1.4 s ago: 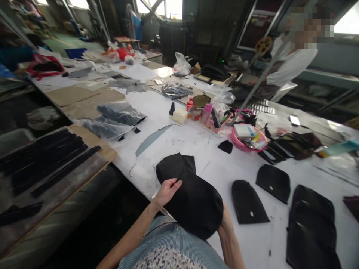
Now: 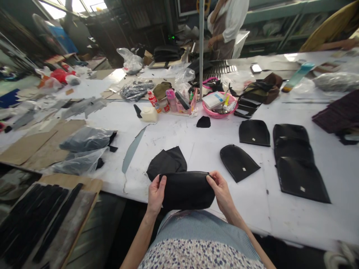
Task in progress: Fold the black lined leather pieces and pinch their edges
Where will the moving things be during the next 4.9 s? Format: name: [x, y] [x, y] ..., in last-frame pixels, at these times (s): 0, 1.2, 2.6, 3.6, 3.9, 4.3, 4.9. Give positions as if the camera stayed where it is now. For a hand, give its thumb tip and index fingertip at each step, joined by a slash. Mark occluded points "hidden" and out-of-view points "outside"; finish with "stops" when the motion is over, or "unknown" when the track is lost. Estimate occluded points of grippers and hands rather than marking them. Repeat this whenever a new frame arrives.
black lined leather piece: [186, 191] [189, 190] [198, 195] [194, 196] [194, 199] [195, 202] [202, 206]
left hand: [166, 178]/[168, 179] [165, 182]/[167, 182] [191, 191]/[192, 193] [193, 187]/[192, 196] [196, 188]/[195, 194] [197, 191]/[196, 196] [201, 197]/[199, 201]
right hand: [207, 176]/[210, 180] [208, 177]/[212, 181] [205, 183]/[208, 185] [198, 194]/[202, 195] [198, 195]/[200, 198] [198, 198]/[200, 199] [204, 195]/[203, 192]

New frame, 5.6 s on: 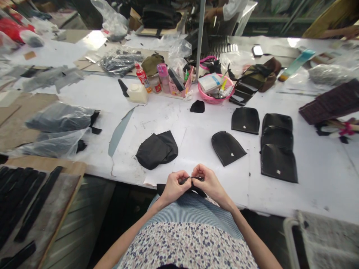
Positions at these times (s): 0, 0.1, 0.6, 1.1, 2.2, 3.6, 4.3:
black lined leather piece: [191, 188] [191, 187] [192, 187] [191, 185] [187, 183] [184, 181] [181, 179]
left hand: [191, 179]/[188, 184] [191, 179]/[188, 183] [192, 180]/[189, 184] [191, 179]/[189, 183] [192, 185]/[189, 186] [178, 173]/[176, 177] [169, 168]/[166, 174]
right hand: [194, 180]/[194, 176] [194, 181]/[194, 177] [194, 180]/[193, 176] [195, 190]/[194, 181] [196, 179]/[196, 182] [195, 176]/[199, 179] [198, 171]/[203, 177]

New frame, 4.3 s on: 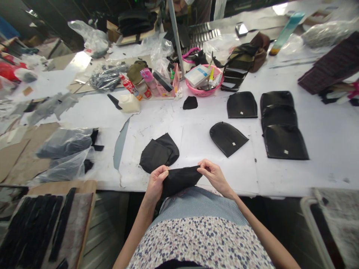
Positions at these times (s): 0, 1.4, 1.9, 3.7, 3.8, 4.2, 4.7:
black lined leather piece: [182, 179] [182, 178] [179, 175] hidden hidden hidden [190, 178]
right hand: [198, 168]/[204, 173] [198, 169]/[202, 170] [193, 169]/[197, 169] unknown

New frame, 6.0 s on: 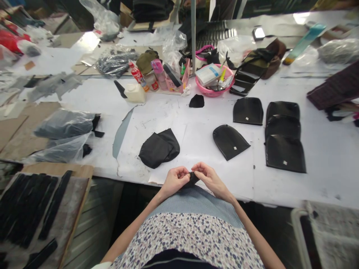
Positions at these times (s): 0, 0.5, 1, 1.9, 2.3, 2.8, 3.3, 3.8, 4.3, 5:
black lined leather piece: [191, 180] [190, 181] [190, 180] [187, 181] [187, 180] [182, 177] stops
left hand: [190, 176]/[188, 178] [191, 175]/[189, 178] [192, 180]/[190, 179] [187, 177]/[184, 182] [187, 175]/[183, 181] [177, 168]/[173, 174] [177, 167]/[172, 173] [179, 169]/[178, 174] [178, 168]/[172, 172] [173, 164]/[167, 169]
right hand: [195, 172]/[193, 170] [194, 177]/[194, 178] [194, 175]/[195, 177] [193, 177]/[196, 179] [190, 175]/[194, 178] [199, 173]/[202, 176] [196, 175]/[199, 176] [190, 171]/[193, 174] [197, 174]/[200, 176] [204, 161]/[206, 169]

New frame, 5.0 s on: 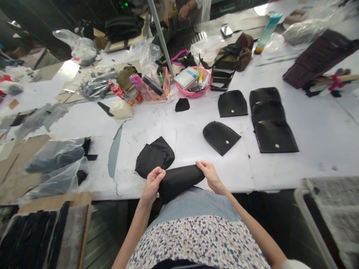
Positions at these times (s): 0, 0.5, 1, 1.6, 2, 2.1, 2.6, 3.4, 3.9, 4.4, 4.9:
black lined leather piece: [179, 182] [178, 175] [149, 159] stops
black lined leather piece: [221, 137] [221, 137] [222, 135] [201, 157] [188, 162] [187, 163] [186, 174] [183, 170] [187, 176] [186, 165] [187, 171]
left hand: [166, 172]/[161, 179] [162, 165]/[161, 167] unknown
right hand: [197, 162]/[201, 170] [193, 161]/[197, 170] [214, 148]/[217, 145] [198, 166]/[195, 163] [198, 157]/[196, 149] [198, 155]/[198, 143] [192, 165]/[192, 160] [187, 171]/[189, 171] [198, 169]/[201, 168] [198, 160]/[201, 159] [195, 159]/[192, 154]

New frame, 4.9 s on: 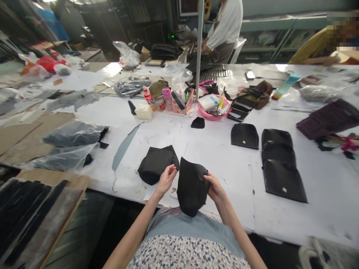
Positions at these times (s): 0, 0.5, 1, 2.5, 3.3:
black lined leather piece: [192, 186] [187, 181] [186, 184] stops
left hand: [176, 170]/[175, 166] [170, 170]/[166, 177] [168, 173]/[168, 177] [165, 176]/[165, 179] [166, 181]/[166, 182]
right hand: [203, 177]/[200, 171] [209, 171]/[204, 167] [201, 174]/[203, 175] [203, 173]/[206, 176] [200, 175]/[203, 178]

